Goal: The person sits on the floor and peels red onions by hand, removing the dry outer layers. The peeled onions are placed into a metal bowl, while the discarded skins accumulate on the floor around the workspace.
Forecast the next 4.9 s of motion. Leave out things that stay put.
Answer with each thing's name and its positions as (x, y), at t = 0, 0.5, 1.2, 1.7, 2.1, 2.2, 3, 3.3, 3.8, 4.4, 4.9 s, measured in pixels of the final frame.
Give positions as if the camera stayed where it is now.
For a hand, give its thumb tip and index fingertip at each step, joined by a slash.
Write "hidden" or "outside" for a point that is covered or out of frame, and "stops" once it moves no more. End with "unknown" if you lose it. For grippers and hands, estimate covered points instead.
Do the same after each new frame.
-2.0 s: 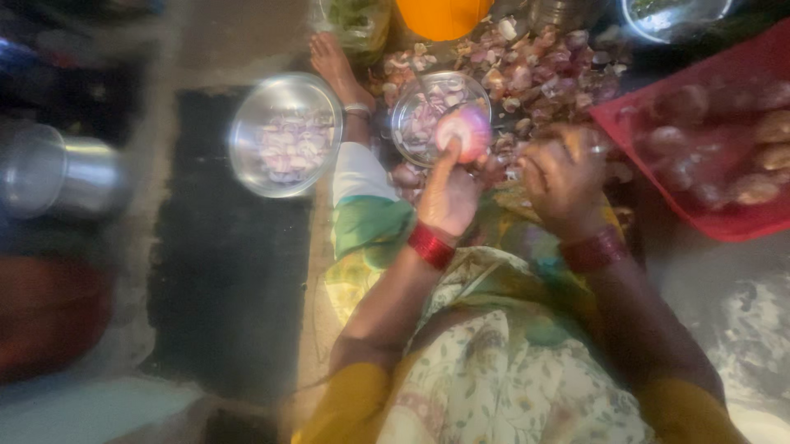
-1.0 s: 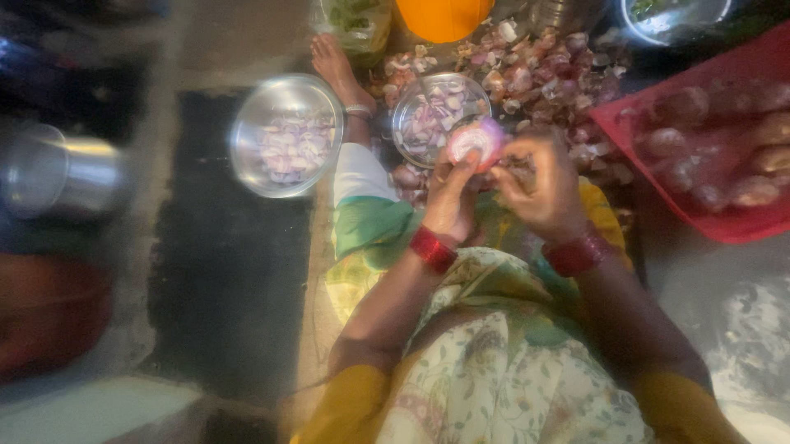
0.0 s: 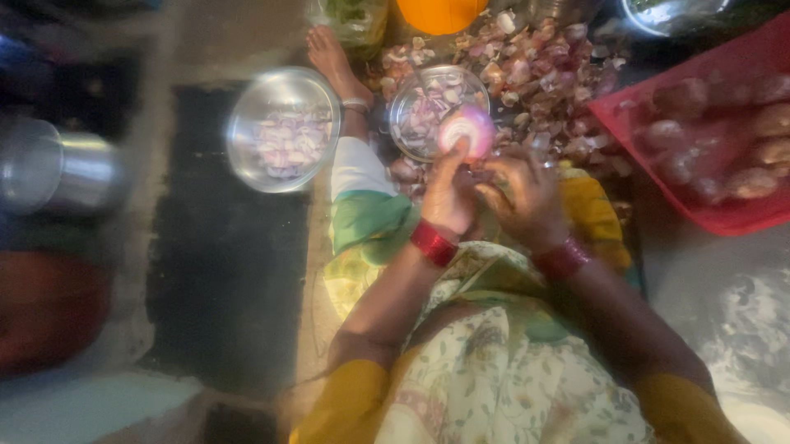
red onion: (467, 132) (469, 140) (465, 141) (475, 158) (484, 164) (481, 169) (549, 198) (552, 188) (537, 199) (526, 177) (531, 184)
left hand: (460, 144)/(470, 131) (467, 149)/(468, 134) (463, 153)/(455, 136) (485, 172)/(461, 141) (498, 182)/(478, 149) (497, 181)/(478, 149) (559, 220)/(546, 178) (554, 211)/(544, 166) (526, 203)/(540, 174) (530, 198)/(518, 159) (500, 209)/(498, 189)
right hand: (481, 185)/(490, 165) (490, 164)/(493, 157) (552, 176)/(542, 171) (590, 162)/(589, 155) (592, 284)/(594, 244) (614, 266)/(597, 253) (567, 173)/(599, 126) (613, 177)/(610, 154) (575, 179)/(578, 142) (563, 168)/(561, 148) (509, 204)/(505, 176)

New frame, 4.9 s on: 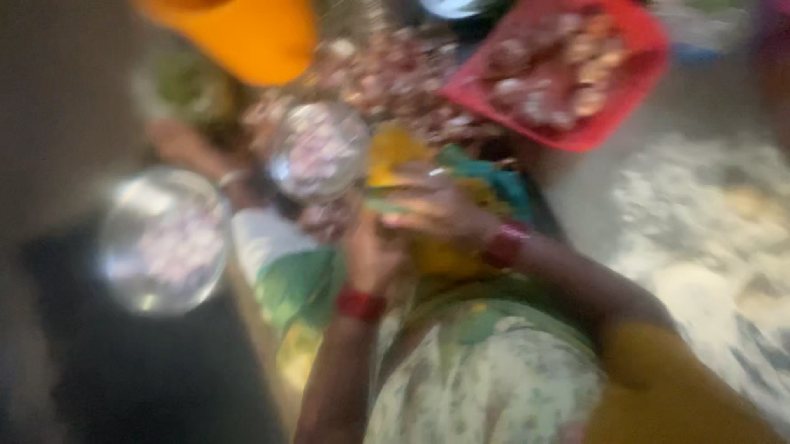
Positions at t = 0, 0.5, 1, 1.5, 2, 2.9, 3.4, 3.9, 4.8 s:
red onion: (403, 202) (408, 209) (481, 147) hidden hidden (419, 212) (401, 223) (428, 161) (343, 208)
left hand: (399, 224)/(389, 208) (432, 227)/(401, 172) (381, 204)/(374, 177) (354, 183)/(362, 166) (377, 205)/(396, 196) (382, 206)/(418, 191) (366, 202)/(398, 194) (434, 212)/(428, 198) (362, 228)/(322, 195)
right hand: (400, 221)/(384, 199) (421, 188)/(397, 156) (509, 128)/(481, 99) (420, 214)/(416, 169) (410, 222)/(421, 207) (430, 148)/(431, 129) (409, 246)/(389, 217) (453, 150)/(426, 147) (364, 207)/(341, 185)

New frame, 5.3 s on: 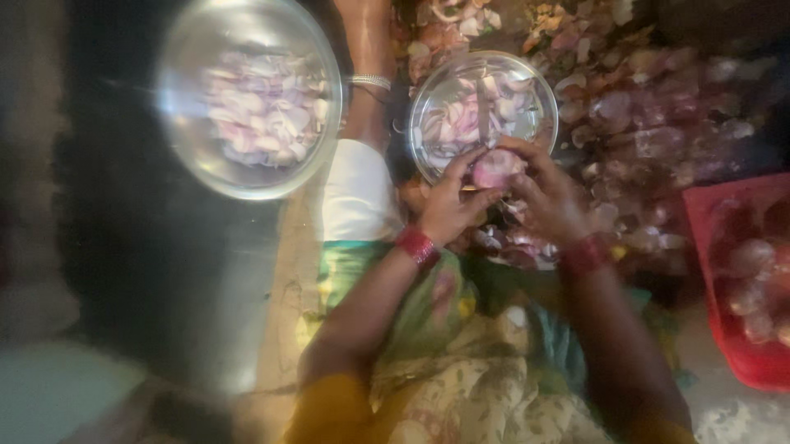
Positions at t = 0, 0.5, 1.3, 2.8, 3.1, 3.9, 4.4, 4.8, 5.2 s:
red onion: (497, 169) (489, 162) (522, 149) (661, 75) (658, 79) (643, 57) (636, 94) (632, 97) (601, 59)
left hand: (499, 194)/(485, 146) (501, 182)/(473, 149) (456, 162)/(430, 142) (624, 111)/(642, 53) (621, 112)/(653, 56) (606, 92)/(603, 55) (625, 107)/(643, 66) (630, 105)/(646, 71) (585, 34)/(610, 24)
right hand: (513, 181)/(507, 144) (501, 193)/(499, 143) (549, 133)/(516, 133) (682, 106)/(734, 63) (682, 106)/(721, 91) (662, 103)/(712, 56) (647, 122)/(677, 94) (634, 116)/(656, 111) (602, 128)/(623, 122)

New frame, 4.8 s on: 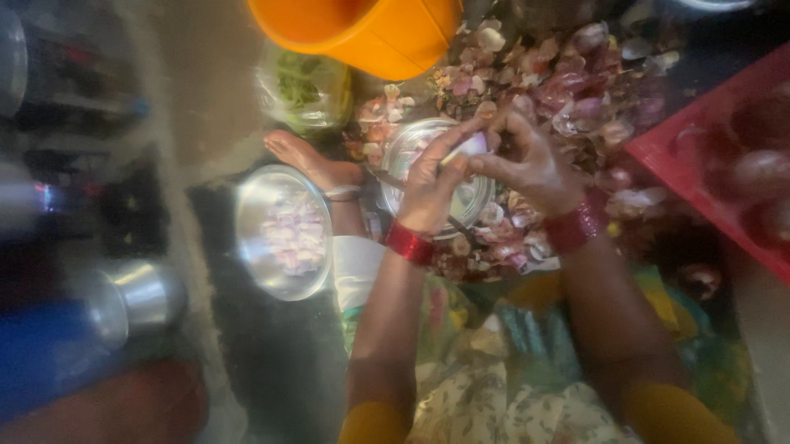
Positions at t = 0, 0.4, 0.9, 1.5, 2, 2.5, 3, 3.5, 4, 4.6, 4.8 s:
red onion: (467, 149) (444, 130) (444, 118) (447, 125) (447, 127) (443, 124) (435, 125) (443, 132) (435, 130) (444, 256) (427, 254)
left hand: (464, 158)/(470, 126) (414, 129)/(438, 106) (435, 121)/(426, 89) (432, 128)/(426, 96) (439, 131)/(432, 103) (430, 130)/(421, 99) (416, 120)/(416, 96) (423, 127)/(434, 104) (408, 125)/(431, 108) (430, 256)/(440, 243) (413, 256)/(421, 248)
right hand: (473, 162)/(493, 146) (468, 176)/(480, 164) (473, 188)/(477, 179) (465, 152)/(479, 123) (465, 157)/(479, 133) (462, 152)/(468, 132) (462, 157)/(464, 151) (457, 163)/(472, 135) (478, 146)/(486, 138) (471, 148)/(463, 138) (464, 199)/(462, 186)

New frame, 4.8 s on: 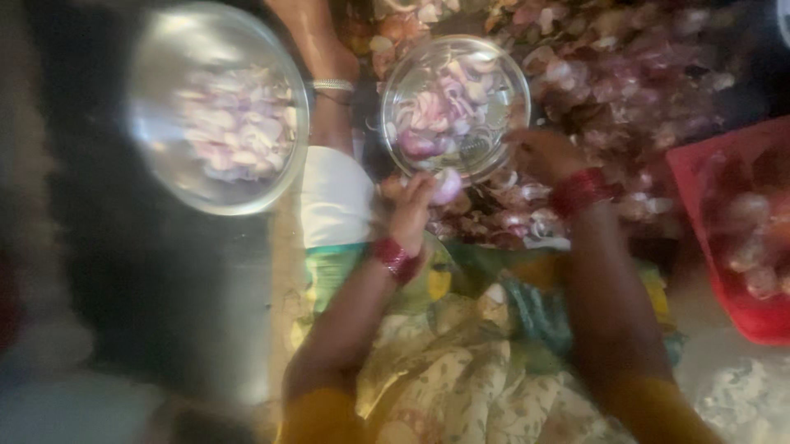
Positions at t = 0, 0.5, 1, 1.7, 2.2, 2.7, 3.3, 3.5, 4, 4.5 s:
red onion: (444, 186) (458, 187) (467, 170) (472, 165) (471, 156) (469, 157) (476, 152) (475, 154) (473, 155) (477, 167)
left hand: (431, 181)/(438, 177) (453, 188)/(457, 179) (465, 181)/(459, 161) (469, 171)/(462, 162) (468, 163)/(457, 157) (464, 166)/(449, 151) (433, 137)/(437, 122) (465, 164)/(459, 151) (467, 162)/(457, 151) (477, 181)/(470, 169)
right hand: (511, 146)/(510, 132) (554, 116)/(557, 86) (474, 192)/(466, 154) (481, 165)/(473, 153) (473, 162)/(469, 148) (475, 165)/(469, 149) (476, 170)/(470, 135) (476, 181)/(473, 124) (475, 174)/(471, 137) (476, 169)/(473, 154)

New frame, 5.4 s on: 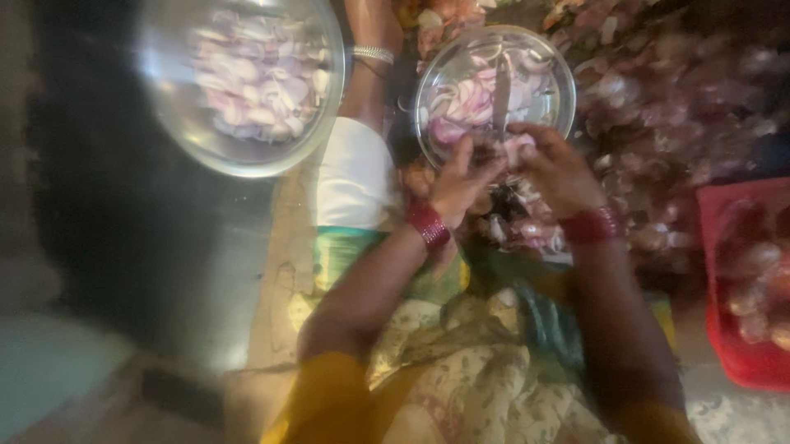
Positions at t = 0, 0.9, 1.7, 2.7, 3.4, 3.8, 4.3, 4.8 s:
red onion: (516, 149) (507, 139) (511, 150) (515, 162) (496, 135) (494, 146) stops
left hand: (501, 162)/(491, 144) (508, 146)/(492, 123) (518, 152)/(506, 139) (517, 153)/(512, 134) (499, 143)/(488, 124) (499, 145)/(489, 130) stops
right hand: (524, 153)/(514, 134) (515, 134)/(509, 126) (527, 152)/(518, 141) (520, 151)/(517, 149) (519, 142)/(511, 131) (508, 138)/(501, 134) (505, 133)/(498, 135) (507, 142)/(507, 137)

